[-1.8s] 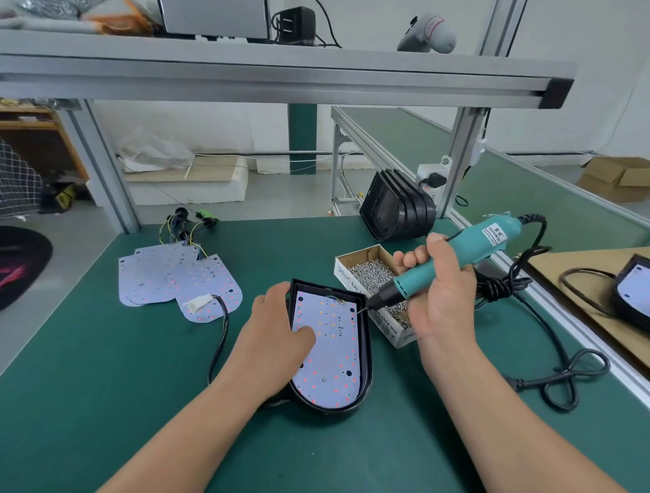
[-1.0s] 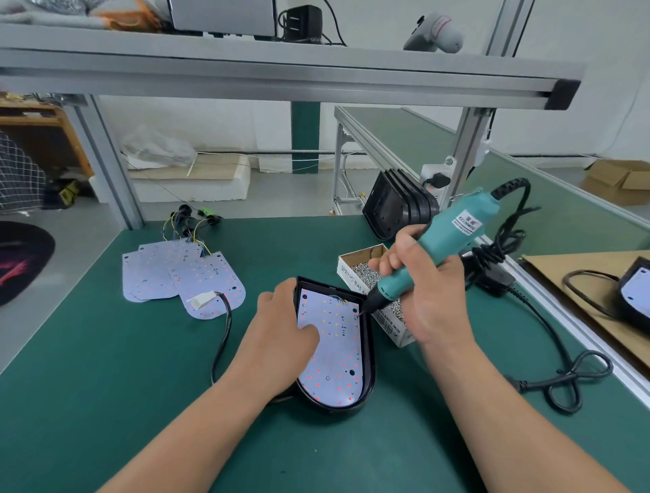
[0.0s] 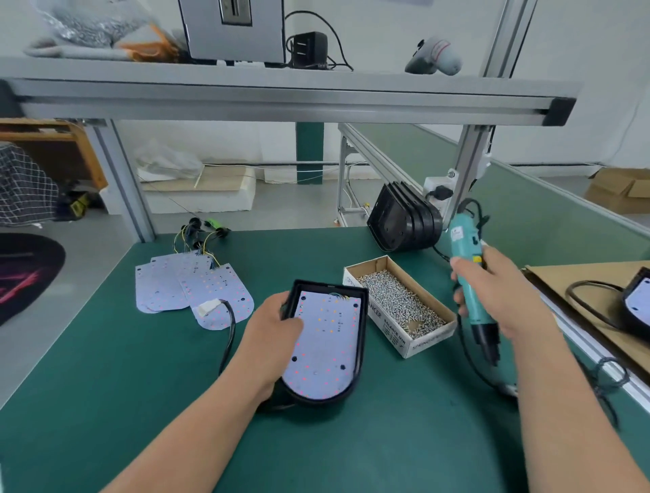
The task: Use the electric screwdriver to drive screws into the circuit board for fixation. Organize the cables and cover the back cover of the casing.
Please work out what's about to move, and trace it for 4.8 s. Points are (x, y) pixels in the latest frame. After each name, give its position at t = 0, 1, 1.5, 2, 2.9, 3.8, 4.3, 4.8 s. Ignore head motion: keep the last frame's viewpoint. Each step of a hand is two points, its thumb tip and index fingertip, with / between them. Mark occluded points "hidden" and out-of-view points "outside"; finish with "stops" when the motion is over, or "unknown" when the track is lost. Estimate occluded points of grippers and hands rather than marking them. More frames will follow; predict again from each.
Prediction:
teal electric screwdriver: (472, 280) (460, 313) (482, 326) stops
black casing with fitted LED board: (324, 342) (286, 305) (299, 321) (318, 353) (331, 377) (332, 375) (334, 379) (333, 381)
left hand: (294, 330)/(315, 306) (300, 307)/(320, 300) (318, 310)/(334, 301) (325, 297)/(316, 319) (333, 317)/(329, 287) (324, 321)/(341, 310) (324, 322)/(336, 299) (310, 333)/(311, 319)
right hand: (453, 261)/(455, 264) (453, 333)/(457, 295) (337, 310)/(332, 286) (344, 284)/(341, 277) (353, 307)/(342, 301) (344, 300)/(348, 312) (352, 299)/(356, 313) (327, 321)/(330, 313)

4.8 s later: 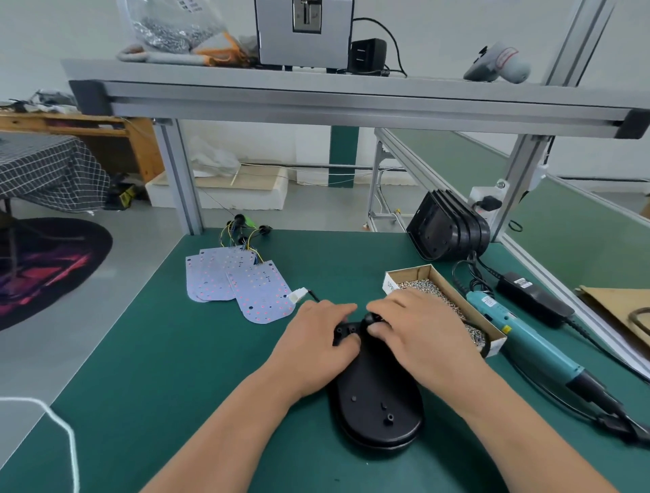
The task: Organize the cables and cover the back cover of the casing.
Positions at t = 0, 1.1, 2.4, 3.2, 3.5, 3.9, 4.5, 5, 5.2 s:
black casing with fitted LED board: (375, 386) (377, 392) (377, 394) (388, 384) (393, 370) (375, 373) stops
left hand: (353, 336)/(354, 322) (378, 329)/(384, 329) (355, 319)/(356, 289) (358, 320)/(346, 322) (365, 293)/(384, 308) (353, 281)/(375, 287) (355, 277)/(372, 272) stops
right hand: (371, 325)/(374, 318) (391, 316)/(395, 316) (385, 330)/(382, 317) (388, 329)/(380, 315) (393, 319)/(385, 302) (387, 318)/(378, 298) (389, 317)/(378, 300) (382, 320)/(374, 302) (383, 323)/(375, 300)

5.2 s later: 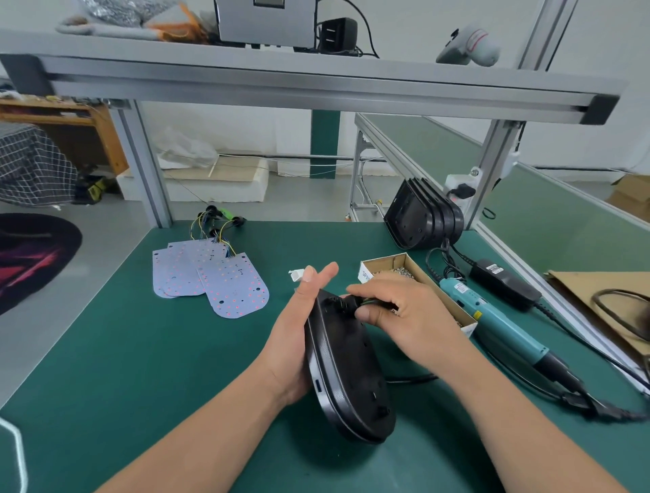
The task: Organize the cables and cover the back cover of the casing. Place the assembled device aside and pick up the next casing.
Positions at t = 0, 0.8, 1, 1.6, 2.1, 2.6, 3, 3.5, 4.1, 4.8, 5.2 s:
black casing with fitted LED board: (346, 366) (346, 365) (345, 357) (387, 308) (386, 290) (377, 294) (471, 242) outside outside outside outside
left hand: (321, 268)/(343, 265) (319, 267)/(343, 268) (310, 260)/(339, 271) (311, 289)/(307, 268) (299, 311)/(311, 312) (334, 303)/(341, 293) (326, 298)/(349, 304) (327, 298)/(349, 307) (329, 298)/(351, 309) (333, 299)/(354, 310) (338, 300)/(356, 311)
right hand: (356, 312)/(348, 289) (352, 312)/(352, 298) (346, 302)/(348, 284) (407, 298)/(384, 288) (409, 290)/(393, 274) (400, 282)/(388, 267) (492, 241)/(480, 233) outside outside (639, 278)/(628, 260) (454, 235)/(445, 230)

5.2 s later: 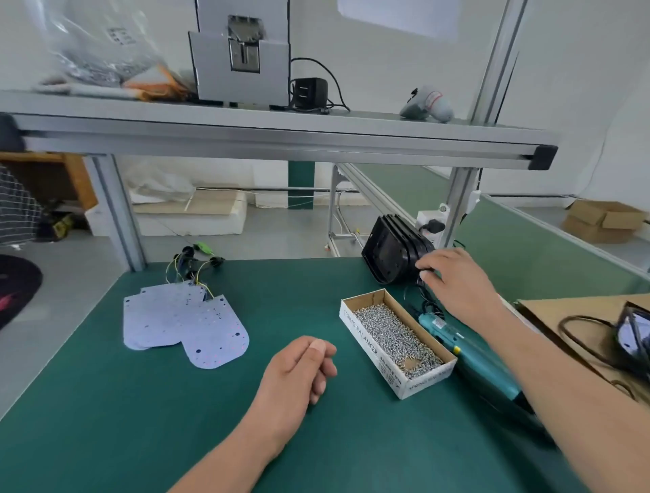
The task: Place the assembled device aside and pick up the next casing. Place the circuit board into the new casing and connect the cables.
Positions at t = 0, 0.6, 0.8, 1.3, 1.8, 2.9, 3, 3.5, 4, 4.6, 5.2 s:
black plastic casing shell: (384, 251) (378, 250) (375, 246) (323, 307) (308, 357) (317, 363) stops
white LED board with cable: (171, 315) (171, 315) (171, 315) (171, 315) (168, 311) (166, 304) (181, 297) (212, 333) (222, 329) (194, 316) (152, 312)
white LED board with cable: (213, 332) (213, 332) (213, 332) (213, 332) (213, 332) (213, 324) (200, 333) stops
left hand: (319, 345)/(337, 355) (316, 344)/(331, 355) (316, 342)/(331, 352) (230, 311)/(240, 314) (204, 328)/(194, 309) (137, 334)/(146, 325) (163, 327)/(172, 313) (193, 323)/(186, 338) (218, 297)/(232, 319) (201, 302)/(203, 322) (177, 320)/(166, 322)
right hand: (427, 271)/(418, 266) (415, 268)/(401, 273) (403, 266)/(393, 268) (347, 341)/(345, 338) (311, 405)/(319, 397) (205, 376)/(255, 370) (197, 377)/(236, 370) (298, 283)/(287, 272) (265, 296)/(265, 294) (268, 310)/(239, 291) (284, 288)/(280, 283)

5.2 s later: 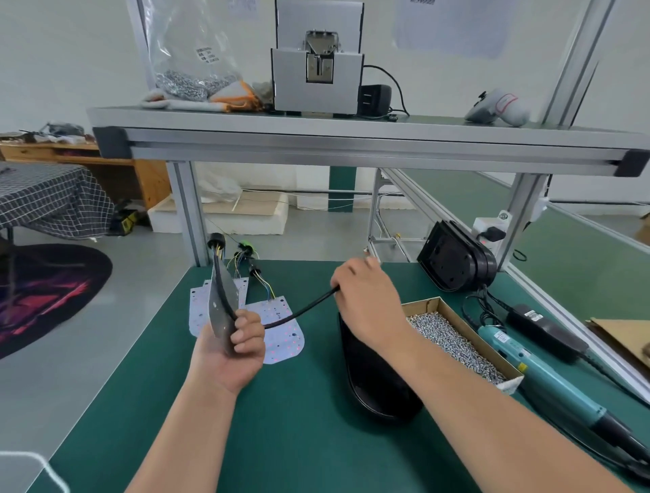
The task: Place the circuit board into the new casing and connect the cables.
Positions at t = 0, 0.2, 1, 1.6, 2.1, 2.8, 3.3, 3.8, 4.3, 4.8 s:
black plastic casing shell: (379, 368) (379, 368) (379, 368) (379, 368) (379, 368) (401, 377) (406, 377) (409, 372) (416, 370) (427, 369)
white LED board with cable: (223, 305) (240, 308) (300, 321) (334, 338) (345, 343) (353, 341) (352, 339) (353, 340) (365, 349) (366, 356)
left hand: (247, 314)/(237, 315) (243, 305)/(242, 317) (282, 299)/(298, 320) (323, 321)/(336, 328) (331, 321)/(344, 327) (337, 317)/(353, 320) (337, 317)/(351, 320) (338, 316)/(348, 323) (345, 323)/(354, 333) (350, 327)/(357, 336)
right hand: (342, 290)/(337, 285) (367, 281)/(366, 275) (420, 276)/(413, 282) (388, 307)/(382, 308) (397, 308)/(386, 306) (383, 302)/(384, 316) (365, 316)/(364, 334) (418, 292)/(411, 302) (384, 317)/(380, 324) (417, 285)/(410, 281)

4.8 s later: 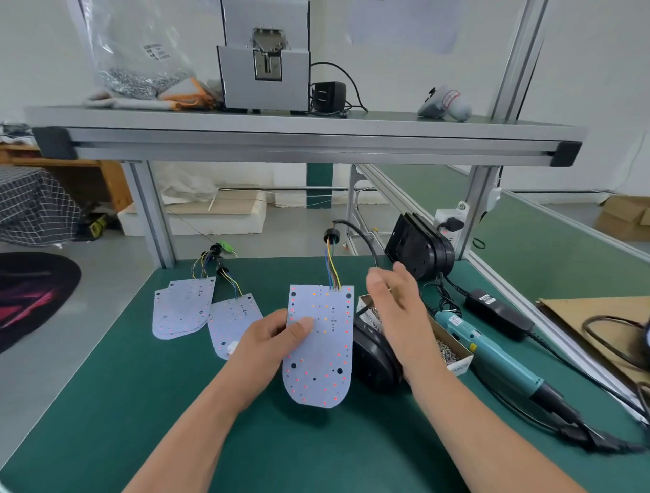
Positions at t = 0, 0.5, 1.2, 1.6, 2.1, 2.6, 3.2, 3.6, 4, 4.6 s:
black plastic casing shell: (372, 353) (374, 357) (335, 348) (301, 348) (302, 347) (309, 323) (331, 317) (342, 302) (317, 329) (314, 330)
white LED board with cable: (319, 345) (328, 339) (384, 372) (353, 405) (347, 399) (346, 374) (366, 362) (374, 346) (361, 372) (361, 374)
left hand: (307, 319)/(316, 327) (295, 313)/(304, 331) (305, 322)/(290, 340) (281, 312)/(268, 321) (265, 296)/(292, 305) (251, 294)/(259, 302) (319, 335)/(323, 334) (258, 300)/(251, 320) (260, 293)/(246, 304) (312, 329)/(318, 330)
right hand: (370, 275)/(364, 271) (353, 298)/(346, 288) (363, 316)/(360, 320) (328, 337)/(337, 347) (326, 331)/(336, 338) (341, 308)/(350, 320) (363, 297)/(372, 308) (377, 285)/(387, 302) (351, 301)/(363, 315) (350, 306)/(365, 318)

